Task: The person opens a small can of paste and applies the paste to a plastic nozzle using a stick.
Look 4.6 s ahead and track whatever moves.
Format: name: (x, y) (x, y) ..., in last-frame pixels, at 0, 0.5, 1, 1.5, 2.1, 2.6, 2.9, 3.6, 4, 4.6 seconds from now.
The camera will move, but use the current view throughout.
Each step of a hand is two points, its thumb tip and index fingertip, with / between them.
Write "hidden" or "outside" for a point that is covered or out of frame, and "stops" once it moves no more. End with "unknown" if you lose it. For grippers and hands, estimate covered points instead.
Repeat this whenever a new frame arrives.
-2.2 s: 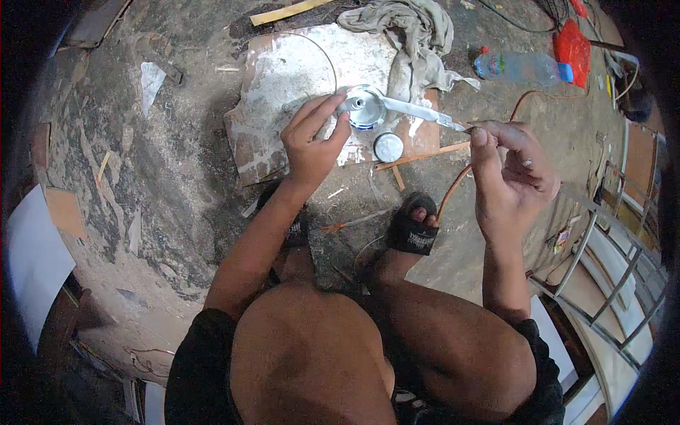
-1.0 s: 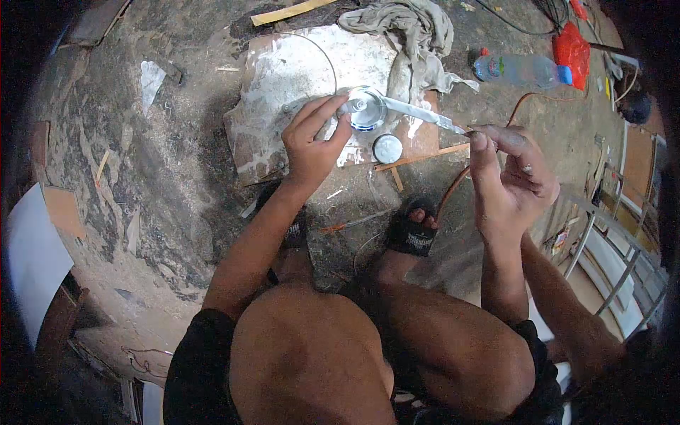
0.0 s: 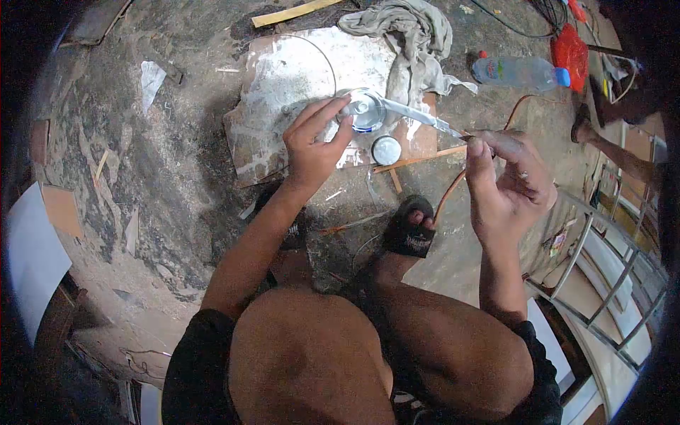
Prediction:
small translucent plastic bottle with nozzle neck: (352, 108) (351, 108) (351, 107) (351, 108) (352, 108) (353, 108) (357, 108) (363, 109) (366, 109) (347, 112)
thin stick coated in white paste: (425, 118) (425, 118) (425, 119) (425, 119) (426, 120) (427, 121) (420, 121) (415, 121) (414, 114) (409, 134)
left hand: (347, 118)/(346, 98) (346, 118)/(346, 98) (346, 119)/(346, 97) (347, 117)/(346, 97) (346, 117)/(345, 97) (347, 117)/(347, 97) (350, 117)/(350, 95) (356, 119)/(355, 95) (358, 120)/(356, 94) (335, 123)/(333, 105)
right hand: (473, 142)/(478, 135) (474, 141)/(478, 132) (474, 144)/(478, 135) (474, 144)/(478, 134) (475, 145)/(481, 137) (473, 146)/(478, 140) (467, 145)/(471, 138) (456, 146)/(462, 137) (460, 142)/(463, 135) (418, 137)/(432, 134)

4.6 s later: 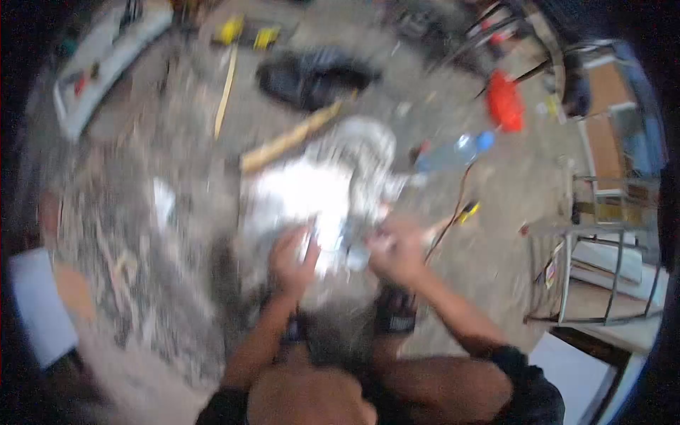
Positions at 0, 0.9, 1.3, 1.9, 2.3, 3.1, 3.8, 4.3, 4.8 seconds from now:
small translucent plastic bottle with nozzle neck: (318, 232) (317, 228) (309, 225) (308, 221) (310, 221) stops
thin stick coated in white paste: (363, 239) (349, 234) (341, 222) (352, 226) (362, 224) (382, 224) (388, 223) (388, 226) (387, 229)
left hand: (311, 241)/(307, 228) (308, 238)/(303, 226) (308, 232)/(301, 217) (306, 229)/(300, 214) (307, 229)/(302, 214) stops
right hand: (370, 240)/(380, 235) (352, 238)/(360, 237) (351, 227)/(357, 223) (379, 228)/(381, 226) (393, 227)/(394, 228) (415, 233)/(416, 234) (421, 236)/(423, 234) (428, 239)/(425, 238) (427, 244)/(425, 244)

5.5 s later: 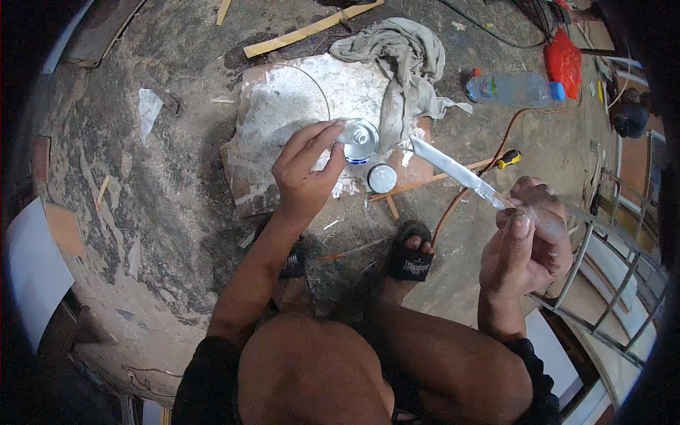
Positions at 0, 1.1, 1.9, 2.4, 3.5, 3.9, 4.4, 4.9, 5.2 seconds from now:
left hand: (336, 143)/(340, 124) (344, 148)/(342, 127) (344, 149)/(345, 125) stops
right hand: (518, 214)/(510, 212) (517, 218)/(510, 211) (513, 224)/(508, 211) (508, 225)/(502, 211) (501, 228)/(501, 216) stops

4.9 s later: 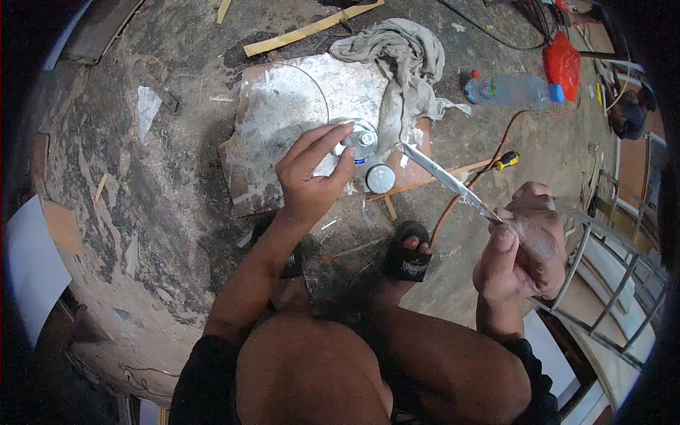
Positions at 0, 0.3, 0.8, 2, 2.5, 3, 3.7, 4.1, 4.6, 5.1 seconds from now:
small translucent plastic bottle with nozzle neck: (357, 139) (358, 140) (359, 140) (357, 139) (331, 135) (332, 132) (340, 136) (341, 134) (341, 134) (346, 136)
thin stick coated in white paste: (449, 182) (450, 181) (449, 179) (417, 157) (368, 153) (371, 146) (419, 155) (428, 157) (437, 159) (445, 164)
left hand: (347, 149)/(348, 126) (348, 149)/(350, 126) (349, 150)/(351, 125) (348, 150)/(346, 125) (324, 145)/(321, 123) (326, 143)/(321, 120) (334, 146)/(330, 123) (334, 147)/(330, 123) (334, 143)/(331, 122) (337, 145)/(337, 124)
right hand: (499, 231)/(501, 218) (499, 230)/(499, 218) (499, 229)/(500, 217) (451, 189)/(459, 186) (379, 160)/(382, 152) (389, 152)/(393, 151) (461, 167)/(466, 168) (472, 171)/(476, 173) (483, 177)/(488, 180) (493, 188)/(498, 185)

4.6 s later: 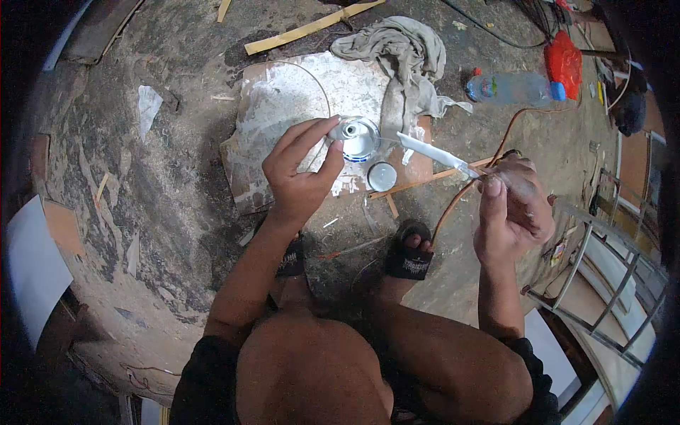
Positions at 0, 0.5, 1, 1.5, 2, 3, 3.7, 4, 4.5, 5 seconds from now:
small translucent plastic bottle with nozzle neck: (342, 132) (347, 134) (358, 139) (362, 139) (364, 140) hidden (360, 141) (358, 140) (343, 138) (341, 133)
thin stick coated in white paste: (439, 156) (448, 161) (446, 163) (446, 165) (447, 166) (448, 168) (444, 166) (444, 164) (426, 156) (421, 155)
left hand: (336, 141)/(333, 119) (339, 143)/(339, 121) (349, 148)/(351, 126) stops
right hand: (485, 174)/(491, 178) (495, 185)/(500, 182) (496, 190)/(501, 187) (504, 195)/(500, 188) (505, 198)/(501, 191) (496, 198)/(501, 195) (491, 194)/(496, 191) (488, 191)/(495, 187) (470, 178)/(476, 174) (460, 173)/(466, 171)

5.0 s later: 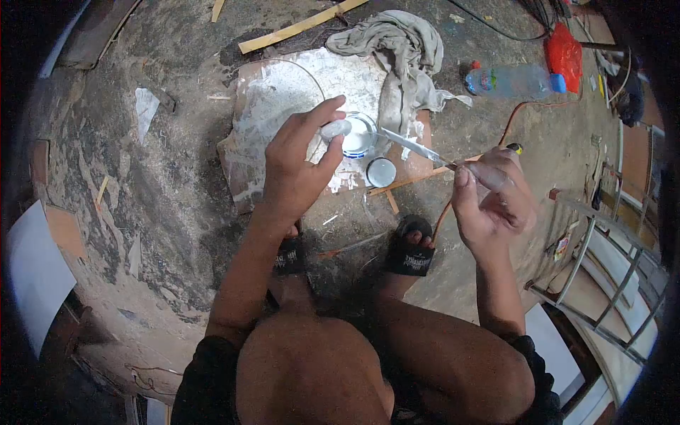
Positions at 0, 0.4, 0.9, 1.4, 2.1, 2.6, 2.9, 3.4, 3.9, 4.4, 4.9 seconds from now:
small translucent plastic bottle with nozzle neck: (336, 130) (336, 129) (336, 126) (336, 124) (337, 124) (330, 122) (332, 133) (348, 154) (341, 142) (322, 124) (338, 143)
thin stick coated in white paste: (418, 150) (405, 148) (405, 146) (398, 147) (389, 144) (410, 144) (425, 151) (412, 141) (404, 150) (406, 136) (393, 136)
left hand: (340, 139)/(339, 100) (337, 140)/(338, 102) (336, 134)/(337, 89) (333, 131)/(333, 92) (337, 129)/(320, 85) (324, 131)/(307, 89) (333, 144)/(319, 97) (342, 157)/(335, 131) (340, 150)/(277, 109) (332, 141)/(312, 109) (336, 145)/(329, 128)
right hand: (458, 167)/(464, 166) (444, 161)/(447, 162) (446, 162)/(447, 163) (435, 164)/(440, 162) (428, 157)/(427, 153) (447, 161)/(450, 156) (471, 171)/(474, 169) (454, 161)/(444, 161) (438, 169)/(424, 176) (441, 165)/(427, 160) (435, 162)/(418, 165)

